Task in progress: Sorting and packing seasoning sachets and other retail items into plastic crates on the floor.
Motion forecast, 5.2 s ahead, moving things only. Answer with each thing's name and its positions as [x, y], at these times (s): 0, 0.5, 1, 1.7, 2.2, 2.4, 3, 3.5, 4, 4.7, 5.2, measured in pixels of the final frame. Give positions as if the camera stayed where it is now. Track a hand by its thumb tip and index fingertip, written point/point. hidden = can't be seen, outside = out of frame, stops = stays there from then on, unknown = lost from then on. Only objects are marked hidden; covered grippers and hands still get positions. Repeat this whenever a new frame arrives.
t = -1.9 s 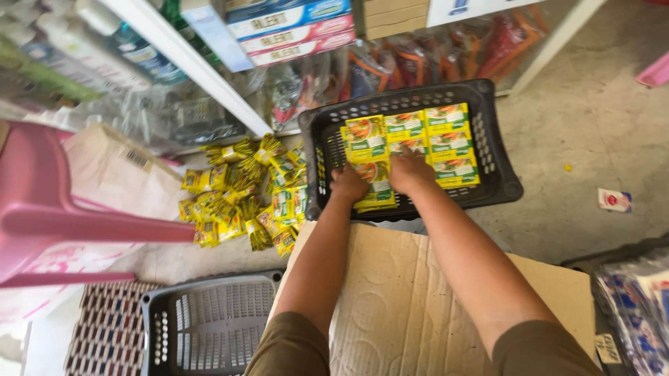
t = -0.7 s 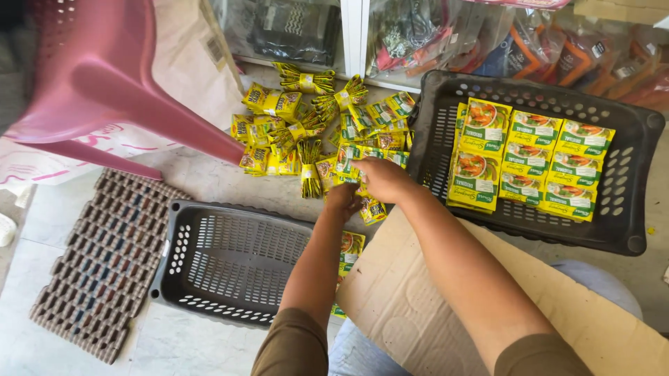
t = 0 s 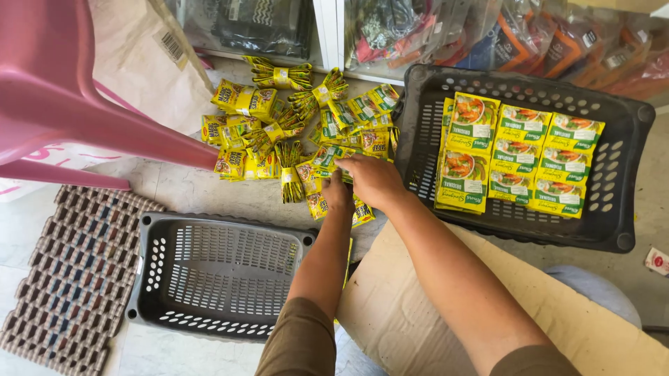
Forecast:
folded strip of small yellow-green Knorr sachets: [341, 165] [325, 152] [319, 166] [379, 116] [542, 136] [573, 151] [566, 160] [554, 162] [557, 160] [567, 154] [587, 150]
left hand: [338, 168]/[338, 173] [313, 160]/[313, 152] [327, 170]/[314, 145] [411, 137]/[400, 90] [587, 151]/[566, 106] [621, 159]/[602, 122] [597, 185]/[589, 148] [575, 197]/[563, 161] [569, 194]/[567, 163] [570, 200]/[571, 171] [619, 167]/[621, 126]
right hand: [359, 176]/[337, 160] [353, 163]/[348, 137] [344, 162]/[346, 142] [431, 121]/[425, 94] [631, 154]/[637, 127] [664, 167]/[668, 144] [647, 178]/[658, 158] [617, 191]/[625, 177] [622, 223]/[621, 178] [617, 223]/[610, 186] [600, 225]/[623, 180]

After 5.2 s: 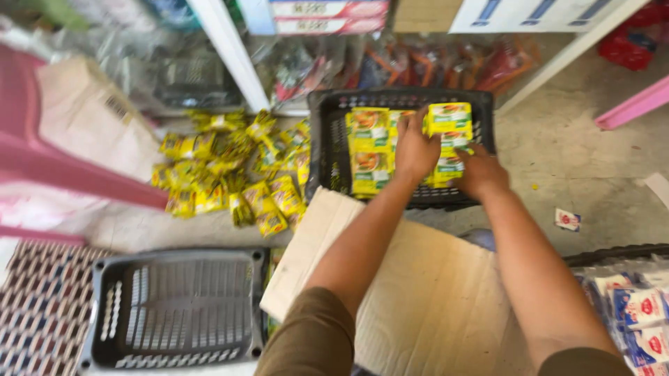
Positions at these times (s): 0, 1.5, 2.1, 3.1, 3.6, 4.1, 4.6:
folded strip of small yellow-green Knorr sachets: [450, 141] [463, 146] stops
folded strip of small yellow-green Knorr sachets: [282, 148] [282, 148] [282, 145] [262, 183] [253, 198] [256, 211] [267, 164]
left hand: [433, 137]/[423, 109] [279, 158]/[274, 159] [277, 168]/[264, 167] [271, 201]/[254, 196] [262, 222]/[246, 218] [231, 214]/[229, 205] [249, 171]/[227, 145]
right hand: [451, 186]/[455, 150] [298, 144]/[295, 137] [298, 139]/[295, 133] [278, 188]/[276, 195] [269, 203]/[268, 199] [259, 204]/[257, 201] [272, 159]/[266, 152]

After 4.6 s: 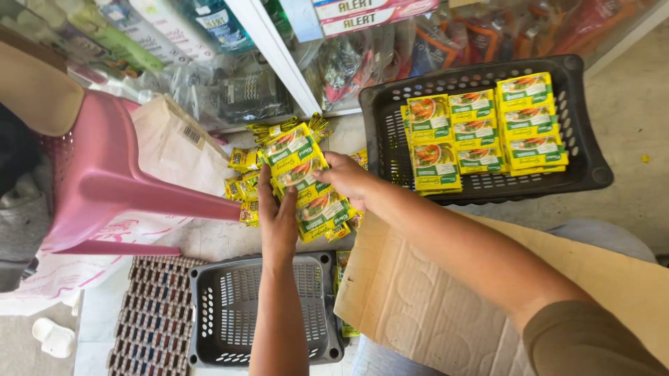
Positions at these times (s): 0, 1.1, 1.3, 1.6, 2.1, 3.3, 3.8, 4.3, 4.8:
folded strip of small yellow-green Knorr sachets: [306, 181] [498, 120] [492, 124] [485, 126] [480, 128] [486, 126] [481, 121] stops
folded strip of large Knorr soup mix sachets: [344, 287] [344, 287] [344, 287] [344, 287] [344, 287] [344, 287] [344, 287] [344, 287] [356, 280]
left hand: [291, 189]/[268, 165] [492, 128]/[474, 95] [487, 134]/[473, 98] [478, 137]/[462, 104] [473, 139]/[456, 109] [479, 135]/[455, 109] [484, 84]/[452, 59] [328, 255]/[322, 239] [359, 285]/[352, 282]
right hand: [312, 172]/[306, 165] [518, 116]/[514, 105] [512, 124]/[513, 106] [511, 131]/[513, 104] [508, 134]/[514, 110] [507, 133]/[511, 110] [538, 135]/[533, 118] unknown

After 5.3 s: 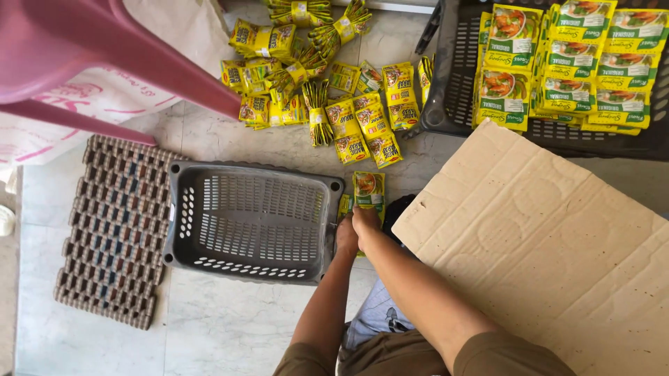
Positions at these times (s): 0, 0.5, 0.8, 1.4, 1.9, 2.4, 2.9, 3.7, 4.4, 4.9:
folded strip of large Knorr soup mix sachets: [366, 209] [354, 209] [345, 198] [350, 124] outside outside [603, 14] [539, 52] [535, 53] [526, 56]
left hand: [362, 221]/[356, 220] [350, 202]/[343, 185] [346, 200]/[345, 176] [361, 170]/[351, 117] [589, 52]/outside outside [584, 39]/outside [534, 61]/[537, 13] [531, 71]/[529, 21] [522, 71]/[523, 29]
right hand: [355, 205]/[358, 206] [364, 190]/[367, 204] [357, 190]/[342, 193] [349, 123]/[326, 124] outside outside [617, 24]/outside [568, 44]/[582, 17] [582, 50]/[586, 32] [603, 80]/[623, 29]

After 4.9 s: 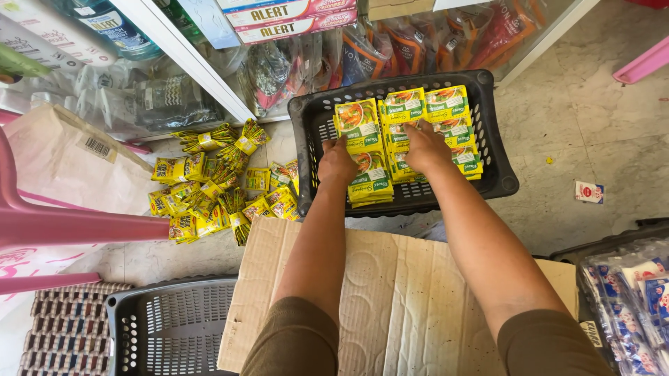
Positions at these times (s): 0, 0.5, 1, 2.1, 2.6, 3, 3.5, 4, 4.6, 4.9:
folded strip of small yellow-green Knorr sachets: [283, 307] [283, 307] [283, 307] [283, 307] [291, 296] [232, 250] [271, 128] [428, 102] [471, 120] [470, 123]
left hand: [353, 164]/[343, 135] [362, 166]/[343, 135] [360, 164]/[344, 135] [289, 272]/[284, 260] [295, 288]/[292, 283] [239, 245]/[239, 236] [274, 127]/[262, 109] [411, 111]/[386, 59] [446, 137]/[442, 96] [443, 140]/[442, 107]
right hand: [408, 159]/[405, 121] [403, 161]/[403, 120] [404, 160]/[403, 118] [248, 260]/[231, 246] [271, 259]/[258, 249] [252, 231]/[235, 222] [318, 133]/[312, 122] [440, 111]/[438, 85] [484, 129]/[480, 103] [484, 132]/[485, 103]

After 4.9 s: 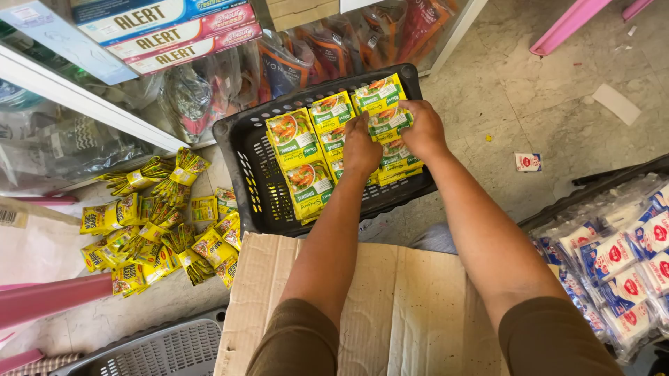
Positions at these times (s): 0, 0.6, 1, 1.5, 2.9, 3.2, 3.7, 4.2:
folded strip of large Knorr soup mix sachets: [300, 161] [300, 161] [300, 161] [300, 161] [304, 165] [301, 164] [298, 156] [338, 119]
stack of large Knorr soup mix sachets: hidden hidden hidden hidden [304, 173] [301, 172] [300, 166] [340, 129]
left hand: [372, 144]/[364, 113] [378, 148]/[366, 119] [379, 153]/[370, 121] [288, 156]/[272, 138] [308, 176]/[285, 144] [301, 171]/[285, 146] [298, 160]/[281, 133] [338, 138]/[320, 101]
right hand: [407, 131]/[401, 102] [407, 132]/[400, 109] [398, 135]/[395, 123] [314, 174]/[303, 149] [316, 184]/[306, 167] [314, 179]/[306, 156] [302, 147]/[304, 143] [350, 115]/[346, 107]

